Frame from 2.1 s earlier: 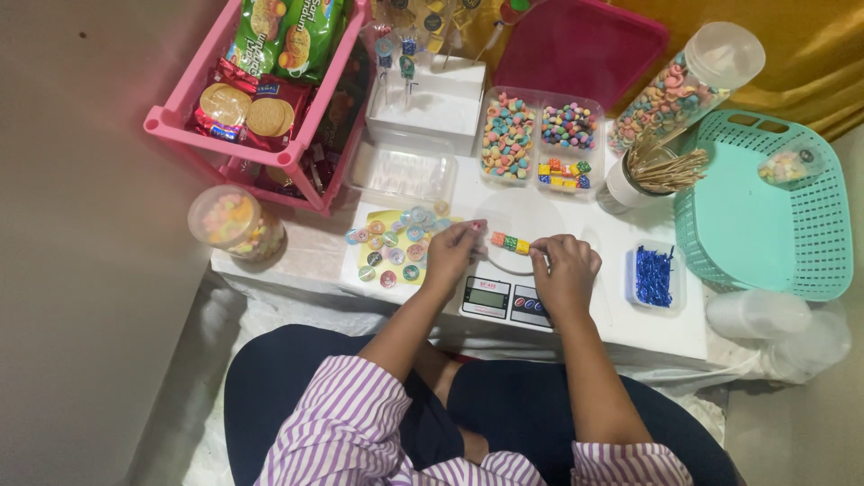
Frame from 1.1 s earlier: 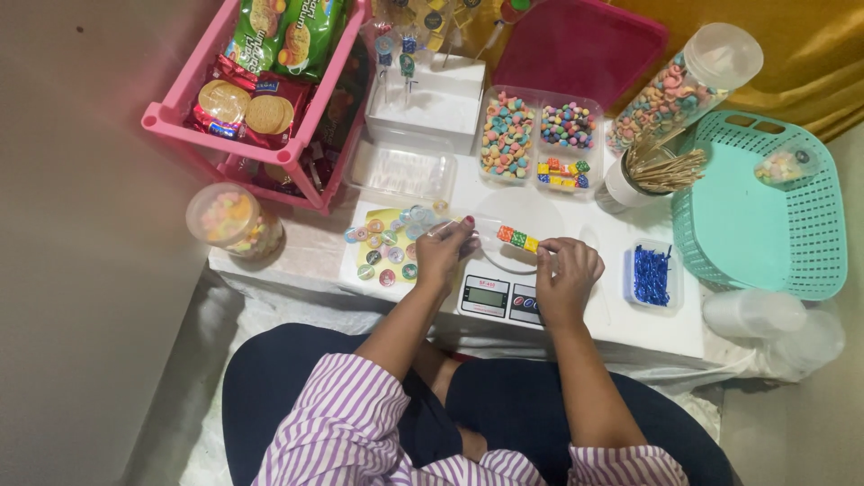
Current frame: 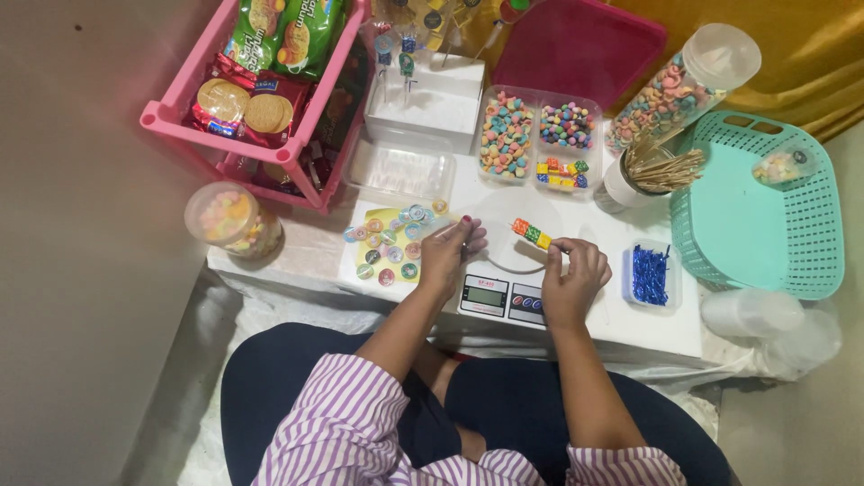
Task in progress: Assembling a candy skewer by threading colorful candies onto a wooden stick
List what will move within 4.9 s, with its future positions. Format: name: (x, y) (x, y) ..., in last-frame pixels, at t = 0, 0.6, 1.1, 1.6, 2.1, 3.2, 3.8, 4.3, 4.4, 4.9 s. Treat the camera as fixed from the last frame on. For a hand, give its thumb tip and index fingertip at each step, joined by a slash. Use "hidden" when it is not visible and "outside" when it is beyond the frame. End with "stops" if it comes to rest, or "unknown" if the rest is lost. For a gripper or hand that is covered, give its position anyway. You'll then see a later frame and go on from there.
skewer with orange, green and yellow dice candies: (536, 236) (528, 241) (525, 242) (517, 245) (517, 242) (494, 244) (483, 239) (479, 235) stops
small clear plastic bag: (459, 231) (458, 232) (456, 228) (474, 242) (480, 239) stops
left hand: (471, 216)/(477, 224) (462, 215)/(469, 229) (480, 222)/(481, 223) (510, 257)/(498, 224) (505, 245)/(498, 231) (477, 225)/(473, 211) (487, 236)/(476, 221) (497, 241)/(485, 227) (493, 244)/(483, 232) (485, 248)/(478, 236)
right hand: (553, 246)/(556, 248) (546, 249)/(548, 250) (541, 250)/(546, 251) (537, 252)/(541, 257) (535, 252)/(536, 252) (528, 273)/(516, 257) (523, 270)/(534, 259) (533, 264)/(537, 257) stops

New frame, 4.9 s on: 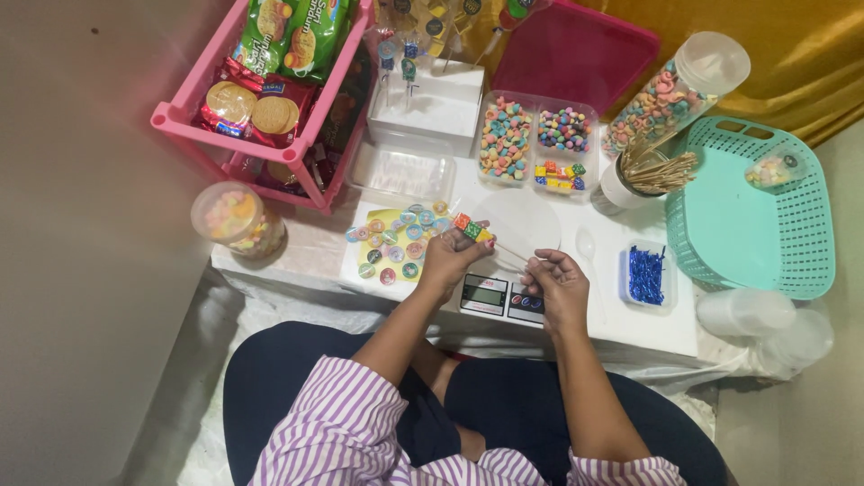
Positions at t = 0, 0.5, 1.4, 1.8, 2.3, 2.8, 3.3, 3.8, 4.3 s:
skewer with orange, green and yellow dice candies: (477, 232) (480, 230) (475, 231) (477, 231) (477, 226) (476, 236) (483, 250) (491, 256) (490, 252)
small clear plastic bag: (485, 239) (486, 237) (485, 239) (488, 240) (485, 237) (480, 246) (482, 260) (489, 263) (490, 259)
left hand: (484, 247)/(477, 236) (503, 250)/(490, 225) (497, 246)/(487, 222) (494, 252)/(490, 222) (487, 245)/(488, 234) (487, 249)/(467, 232) (489, 267)/(481, 250) (496, 278)/(489, 259) (495, 275)/(486, 259)
right hand: (531, 259)/(537, 253) (533, 259)/(539, 253) (527, 264)/(531, 255) (528, 264)/(533, 254) (519, 270)/(526, 257) (502, 291)/(505, 288) (483, 313)/(487, 306) stops

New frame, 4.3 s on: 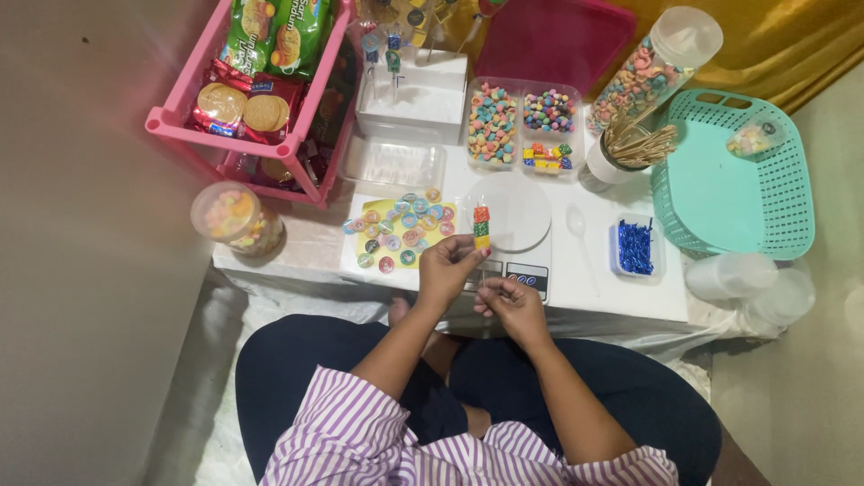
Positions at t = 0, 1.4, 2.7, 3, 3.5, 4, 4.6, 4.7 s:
skewer with orange, green and yellow dice candies: (482, 232) (486, 234) (494, 240) (495, 241) stops
small clear plastic bag: (482, 239) (486, 241) (494, 244) stops
left hand: (487, 253)/(478, 239) (489, 257)/(481, 237) (498, 261)/(489, 241) (498, 261)/(490, 241) (497, 264)/(492, 243) (497, 262)/(488, 243) (499, 264)/(493, 244) (502, 264)/(495, 243)
right hand: (481, 291)/(480, 284) (515, 276)/(505, 245) (494, 279)/(496, 268) (496, 281)/(496, 273) (496, 281)/(500, 272) (504, 273)/(510, 266) (496, 277)/(500, 270) (495, 278)/(499, 272)

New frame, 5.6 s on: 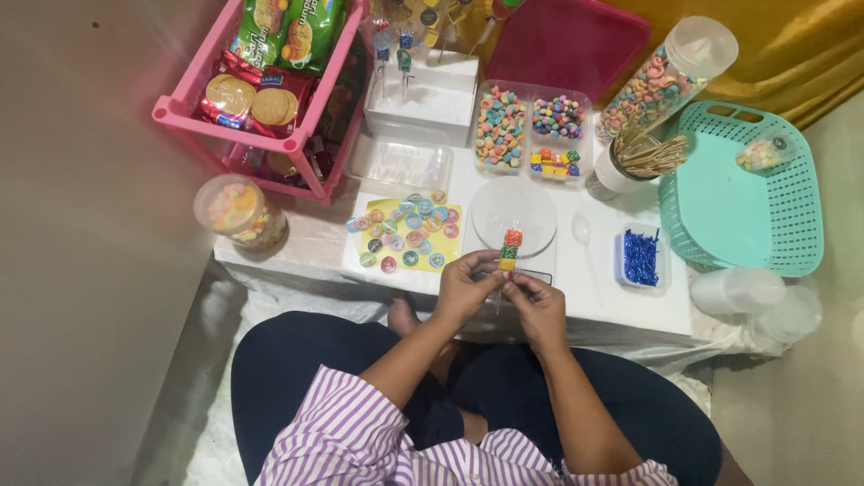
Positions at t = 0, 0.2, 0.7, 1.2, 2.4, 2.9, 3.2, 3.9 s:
left hand: (506, 276)/(501, 253) (518, 277)/(502, 240) (508, 276)/(507, 264) (505, 277)/(504, 268) (510, 281)/(512, 282) (508, 277)/(515, 272) (514, 284)/(519, 285) (507, 276)/(511, 270)
right hand: (501, 281)/(504, 279) (511, 275)/(512, 275) (513, 275)/(517, 273) (505, 279)/(507, 277) (504, 289)/(511, 285) (509, 276)/(520, 271) (515, 275)/(525, 272) (508, 276)/(515, 270)

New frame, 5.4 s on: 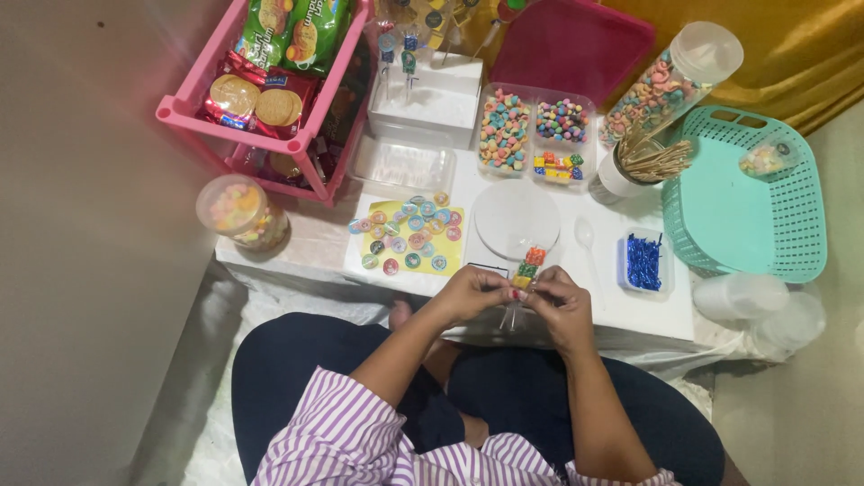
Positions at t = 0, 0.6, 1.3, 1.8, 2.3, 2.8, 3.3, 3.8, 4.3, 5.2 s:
skewer with orange, green and yellow dice candies: (525, 273) (535, 278) (536, 283) (503, 245) (500, 244) (509, 250) (519, 255) (530, 258) (529, 255) (520, 245)
small clear plastic bag: (524, 277) (532, 282) (532, 288) (502, 252) (498, 249) (507, 256) (518, 259) (529, 257) (527, 256) (520, 247)
blue twist tie: hidden hidden hidden hidden hidden (652, 261) (627, 248) (513, 274) stops
left hand: (521, 296)/(519, 294) (523, 301)/(521, 301) (528, 306)/(525, 310) (503, 268)/(503, 275) (498, 267)/(504, 275) (509, 271)/(511, 281) (512, 274)/(515, 281) (517, 280)/(508, 261) (514, 276)/(506, 272) (508, 269)/(500, 265)
right hand: (517, 296)/(523, 293) (566, 256)/(563, 247) (527, 250)/(528, 251) (668, 232)/(670, 222) (639, 265)/(642, 267) (654, 261)/(656, 259) (625, 252)/(628, 243) (518, 284)/(520, 284) (519, 288)/(521, 284) (518, 283)/(522, 272)

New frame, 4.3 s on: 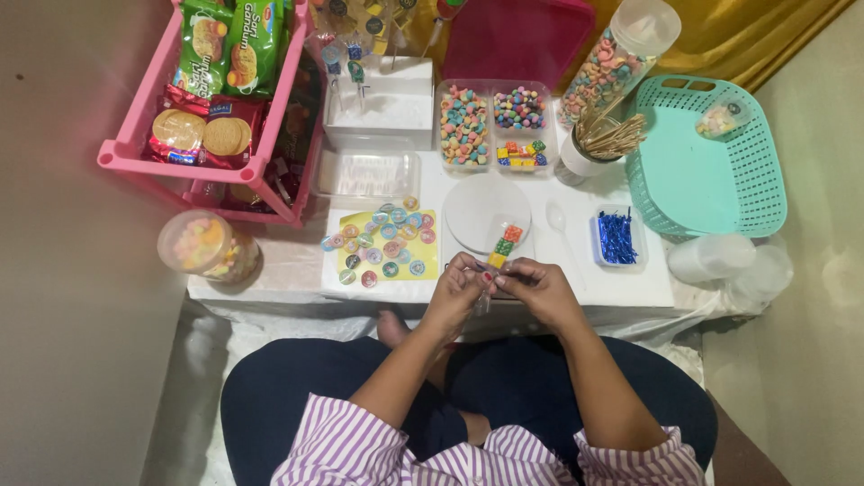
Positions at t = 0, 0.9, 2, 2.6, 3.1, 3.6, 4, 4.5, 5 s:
left hand: (490, 273)/(482, 270) (483, 267)/(475, 264) (490, 278)/(487, 273) (475, 266)/(480, 272) (467, 259)/(474, 268) (488, 268)/(483, 271) (483, 263)/(482, 259) (478, 258)/(471, 263) (485, 269)/(492, 270)
right hand: (497, 284)/(499, 279) (494, 280)/(497, 268) (492, 278)/(488, 276) (482, 284)/(481, 292) (493, 277)/(510, 302) (491, 270)/(514, 291) (489, 270)/(516, 281) (490, 267)/(512, 260) (491, 276)/(508, 248)

